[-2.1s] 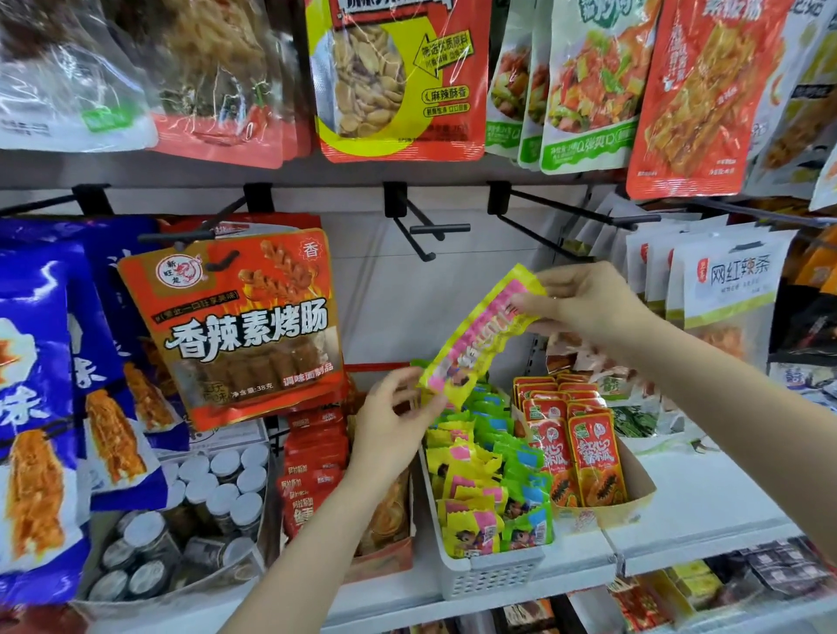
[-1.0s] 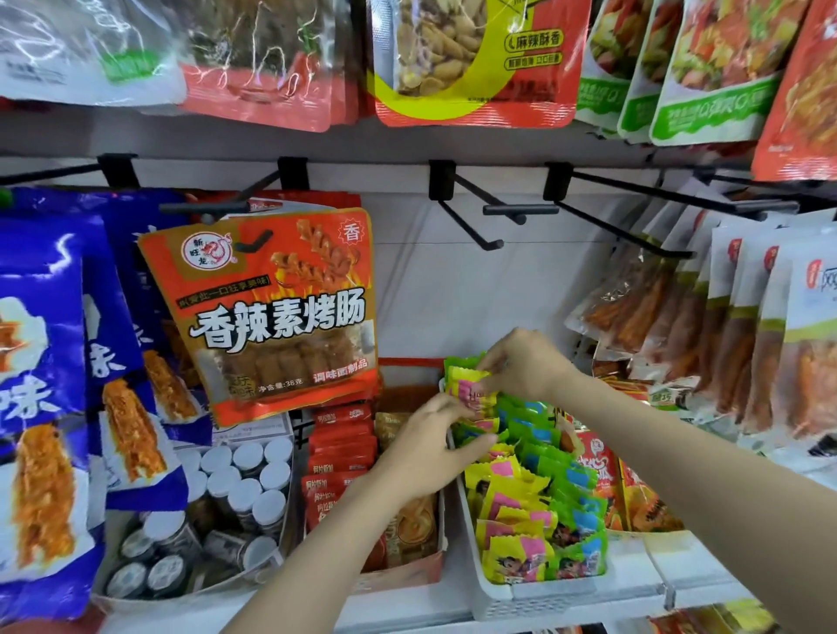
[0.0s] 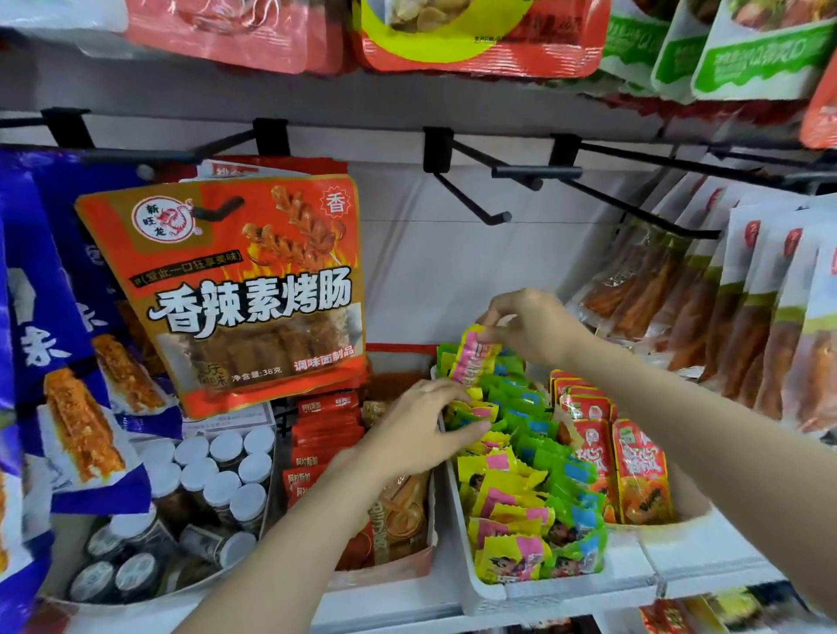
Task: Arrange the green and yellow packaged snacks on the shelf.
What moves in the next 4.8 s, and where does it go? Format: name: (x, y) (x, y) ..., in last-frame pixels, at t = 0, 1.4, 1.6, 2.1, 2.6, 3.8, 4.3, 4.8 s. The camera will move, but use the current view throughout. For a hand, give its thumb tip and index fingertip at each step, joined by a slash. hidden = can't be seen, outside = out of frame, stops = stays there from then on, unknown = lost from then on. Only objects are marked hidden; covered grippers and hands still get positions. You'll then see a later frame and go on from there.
yellow and pink sausage packet: (471, 365) (528, 350) (550, 352) (539, 366) (543, 351) (530, 315) (533, 323) (546, 323)
left hand: (487, 421)/(475, 396) (473, 399)/(503, 391) (491, 423)/(498, 402) (515, 462)/(494, 398) (499, 427)/(503, 395) (492, 403)/(465, 380) (486, 400)/(467, 410) (478, 417)/(460, 367)
right hand: (479, 338)/(488, 337) (601, 275)/(583, 264) (611, 274)/(574, 280) (587, 306)/(578, 280) (596, 298)/(566, 267) (571, 283)/(565, 280) (574, 289)/(566, 279) (588, 291)/(581, 281)

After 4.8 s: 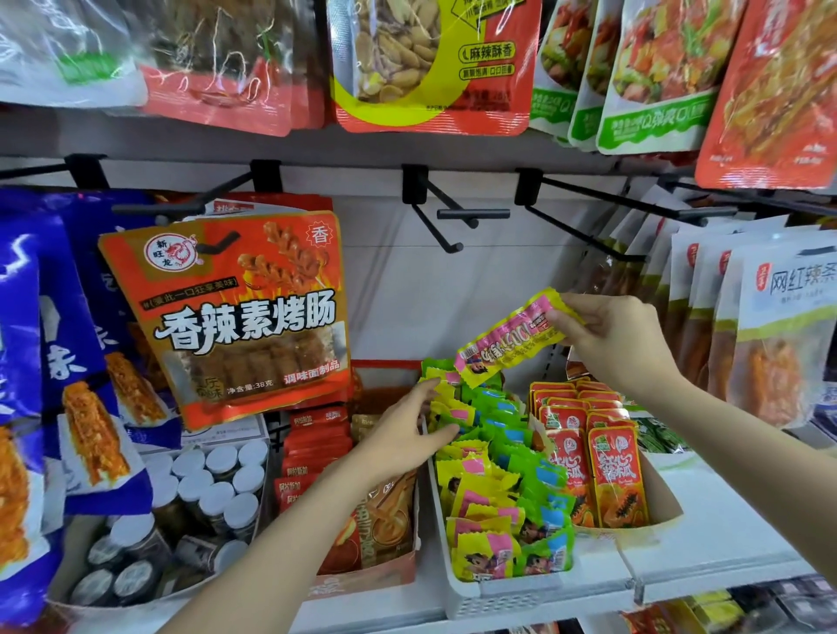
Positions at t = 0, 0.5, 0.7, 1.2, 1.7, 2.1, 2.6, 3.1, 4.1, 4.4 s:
yellow and pink sausage packet: (514, 337) (467, 377) (444, 396) (442, 399) hidden hidden hidden hidden hidden hidden
yellow and pink sausage packet: hidden hidden hidden hidden (443, 390) (519, 328) (496, 350) (498, 352) (482, 362) (480, 365)
left hand: (458, 427)/(442, 380) (442, 437)/(449, 417) (441, 436)/(445, 418) (446, 431)/(445, 416) (446, 436)/(444, 420) (457, 410)/(448, 398) (458, 410)/(462, 405) (454, 420)/(469, 391) (452, 419)/(449, 398) (442, 407)/(429, 390)
right hand: (550, 308)/(545, 299) (489, 350)/(489, 338) (449, 385)/(459, 387) (444, 376)/(468, 396) (448, 369)/(451, 368) (560, 270)/(569, 273) (548, 284)/(545, 285) (532, 292)/(520, 291) (549, 305)/(511, 292) (534, 327)/(522, 326)

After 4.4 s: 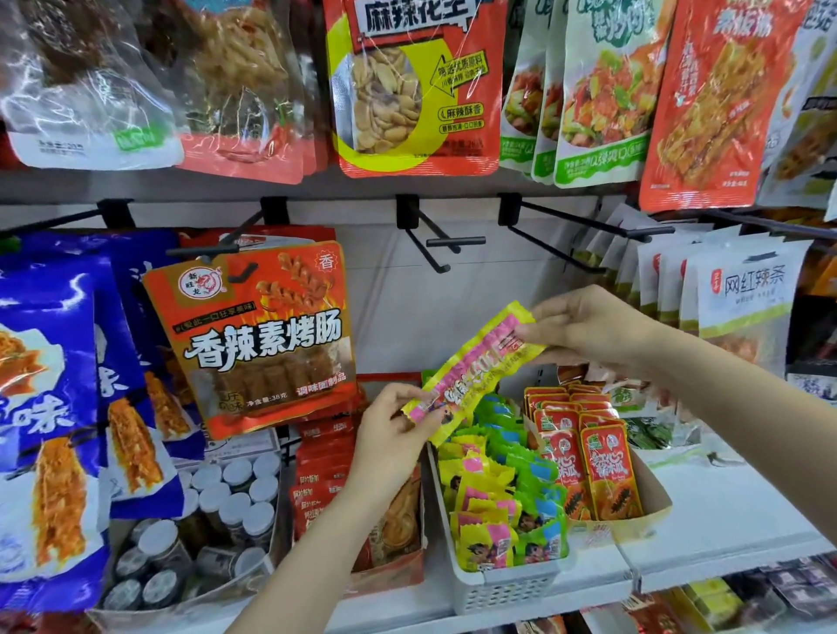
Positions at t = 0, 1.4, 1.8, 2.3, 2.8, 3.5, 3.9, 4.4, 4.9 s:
yellow and pink sausage packet: (473, 371) (441, 402) (443, 405) hidden hidden hidden hidden hidden hidden
yellow and pink sausage packet: hidden hidden hidden (443, 390) (451, 363) (493, 360) (488, 362) (483, 379) (490, 375)
left hand: (441, 411)/(429, 396) (457, 432)/(450, 420) (456, 434)/(454, 426) (458, 433)/(449, 420) (462, 431)/(445, 418) (443, 417)/(439, 417) (429, 405)/(447, 414) (465, 440)/(450, 400) (432, 399)/(438, 384)
right hand: (519, 334)/(509, 334) (444, 395)/(444, 386) (447, 395)/(446, 390) (441, 389)/(443, 377) (475, 331)/(484, 334) (536, 299)/(536, 301) (532, 301)/(526, 296) (530, 321)/(515, 319) (528, 325)/(519, 302)

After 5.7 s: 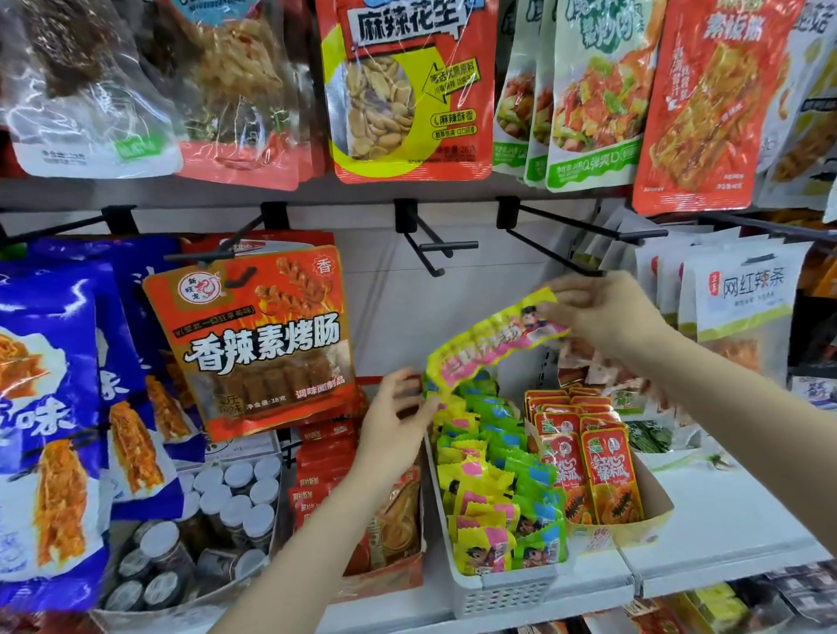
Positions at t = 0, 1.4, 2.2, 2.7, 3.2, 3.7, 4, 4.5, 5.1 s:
green and blue sausage packet: hidden hidden (436, 389) (486, 353) (481, 401) (495, 396) (484, 396) (482, 379) (514, 326)
left hand: (436, 399)/(419, 371) (453, 429)/(441, 420) (447, 422)/(447, 407) (453, 410)/(446, 387) (418, 424)/(445, 439) (478, 463)/(467, 427) (471, 477)/(453, 420) (442, 429)/(447, 399) (443, 411)/(419, 375)
right hand: (538, 307)/(536, 299) (431, 397)/(432, 395) (442, 376)/(446, 371) (524, 307)/(532, 303) (528, 340)/(522, 329) (539, 298)/(505, 320) (514, 340)/(510, 320) (527, 345)/(516, 327) (546, 309)/(539, 300)

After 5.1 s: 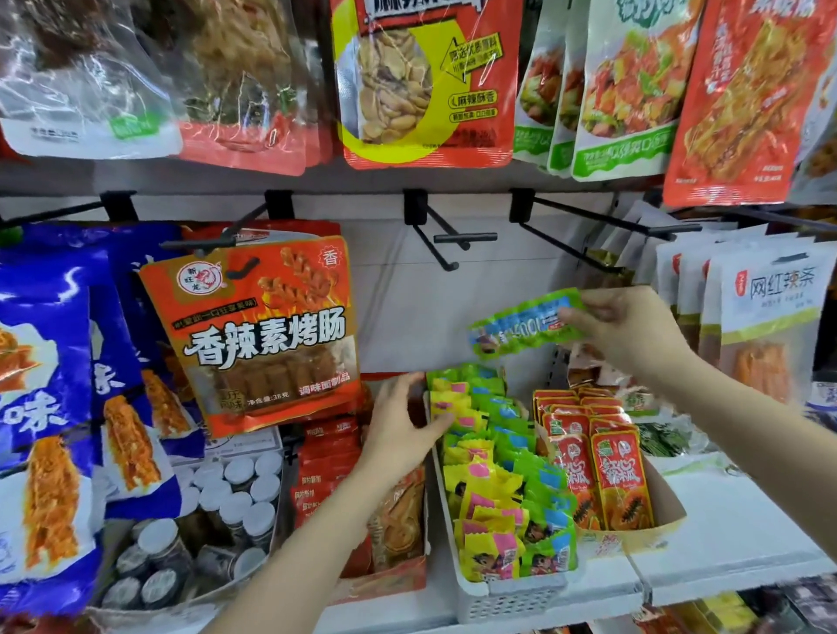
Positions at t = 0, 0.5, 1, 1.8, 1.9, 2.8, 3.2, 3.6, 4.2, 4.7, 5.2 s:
green and blue sausage packet: (527, 324) (483, 344) (451, 380) (447, 388) hidden hidden hidden hidden hidden hidden hidden
green and blue sausage packet: hidden hidden hidden hidden (445, 382) (495, 319) (494, 373) (507, 385) (482, 362) (471, 364) (475, 369)
left hand: (450, 411)/(425, 373) (473, 414)/(454, 405) (461, 415)/(447, 404) (462, 415)/(453, 381) (457, 406)/(455, 390) (432, 382)/(420, 367) (442, 421)/(439, 417) (417, 416)/(462, 418) (454, 412)/(454, 383) (454, 411)/(443, 375) (447, 408)/(440, 381)
right hand: (560, 307)/(553, 298) (514, 326)/(520, 329) (452, 376)/(459, 359) (440, 369)/(444, 358) (441, 374)/(446, 364) (538, 286)/(537, 286) (554, 325)/(552, 319) (556, 317)/(550, 311) (542, 276)/(503, 296) (504, 310)/(498, 302) (523, 320)/(495, 311)

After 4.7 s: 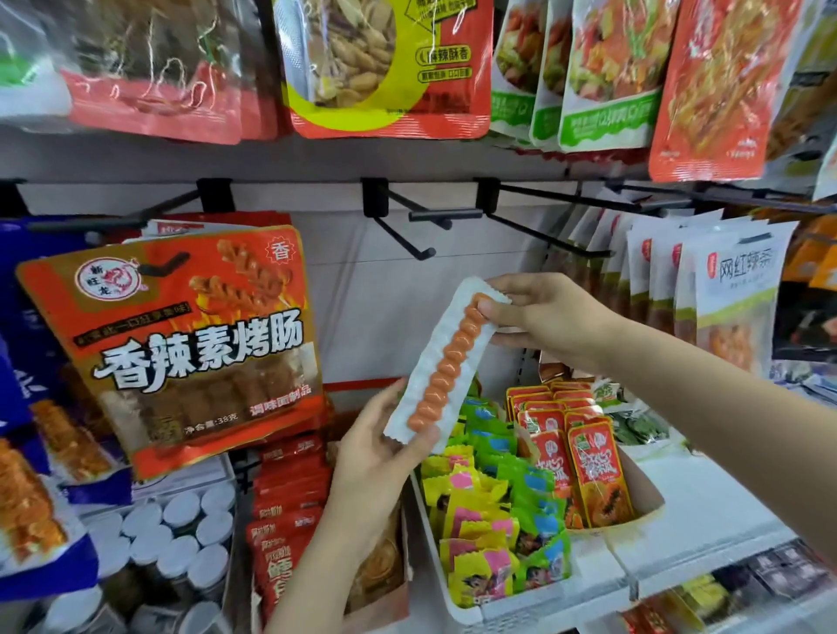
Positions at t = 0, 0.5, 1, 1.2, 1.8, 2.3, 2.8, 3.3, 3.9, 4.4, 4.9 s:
green and blue sausage packet: (447, 365) (453, 370) (469, 342) (488, 307) (433, 367) (413, 390) (412, 396) hidden hidden hidden hidden
green and blue sausage packet: (540, 565) (540, 565) (540, 565) (540, 565) (540, 565) (540, 565) (540, 565) (540, 565) (540, 565) (570, 552) (634, 506)
left hand: (434, 419)/(418, 380) (424, 416)/(414, 386) (409, 400)/(397, 377) (433, 379)/(413, 356) (435, 416)/(429, 404) (435, 420)/(428, 407) (430, 417)/(424, 402) (431, 405)/(422, 389) (508, 558)/(514, 523) (515, 555)/(515, 489) (597, 604)/(587, 564)
right hand: (479, 304)/(471, 297) (500, 314)/(470, 306) (509, 303)/(508, 299) (518, 288)/(517, 277) (434, 335)/(427, 323) (414, 382)/(413, 373) (419, 391)/(413, 382) (470, 371)/(463, 369) (543, 574)/(532, 532) (575, 521)/(577, 519) (635, 400)/(633, 386)

